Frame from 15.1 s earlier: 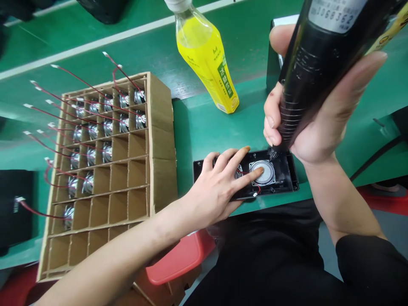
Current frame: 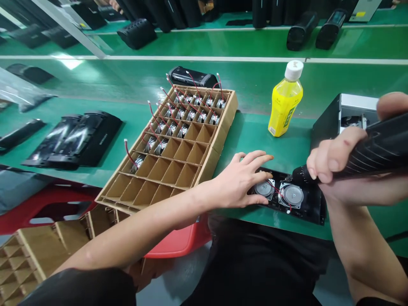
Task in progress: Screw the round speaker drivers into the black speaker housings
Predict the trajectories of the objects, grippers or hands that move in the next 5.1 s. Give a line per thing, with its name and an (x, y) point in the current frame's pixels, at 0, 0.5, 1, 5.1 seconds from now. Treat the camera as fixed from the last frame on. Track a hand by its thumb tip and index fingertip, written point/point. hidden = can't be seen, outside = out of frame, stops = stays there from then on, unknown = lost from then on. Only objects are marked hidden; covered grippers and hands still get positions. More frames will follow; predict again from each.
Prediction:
black electric screwdriver: (370, 151) (317, 142) (308, 138) hidden
left hand: (269, 204)/(269, 178) (263, 199)/(268, 178) (263, 198)/(266, 180) (259, 205)/(278, 190)

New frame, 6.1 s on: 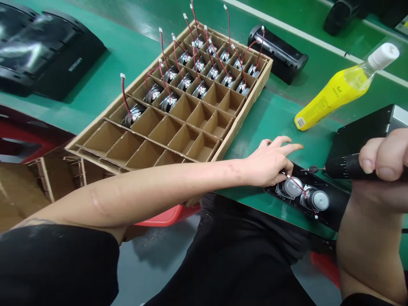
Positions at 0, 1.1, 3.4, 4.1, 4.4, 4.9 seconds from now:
black electric screwdriver: (376, 164) (404, 178) hidden hidden (365, 143) (354, 136)
left hand: (282, 175)/(284, 178) (300, 176)/(290, 175) (280, 190)/(285, 167) (282, 190)/(285, 165) stops

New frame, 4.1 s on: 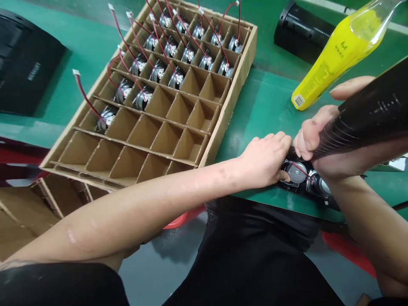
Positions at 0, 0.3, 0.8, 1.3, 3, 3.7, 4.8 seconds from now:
black electric screwdriver: hidden (396, 105) (373, 101) (367, 107) outside outside hidden
black speaker housing: (306, 35) (306, 35) (306, 35) (306, 35) (306, 35) (390, 41) outside
left hand: (285, 179)/(286, 152) (286, 178)/(284, 153) (285, 177)/(283, 150) (284, 173)/(284, 146) (383, 73)/(404, 53) (404, 56)/outside outside

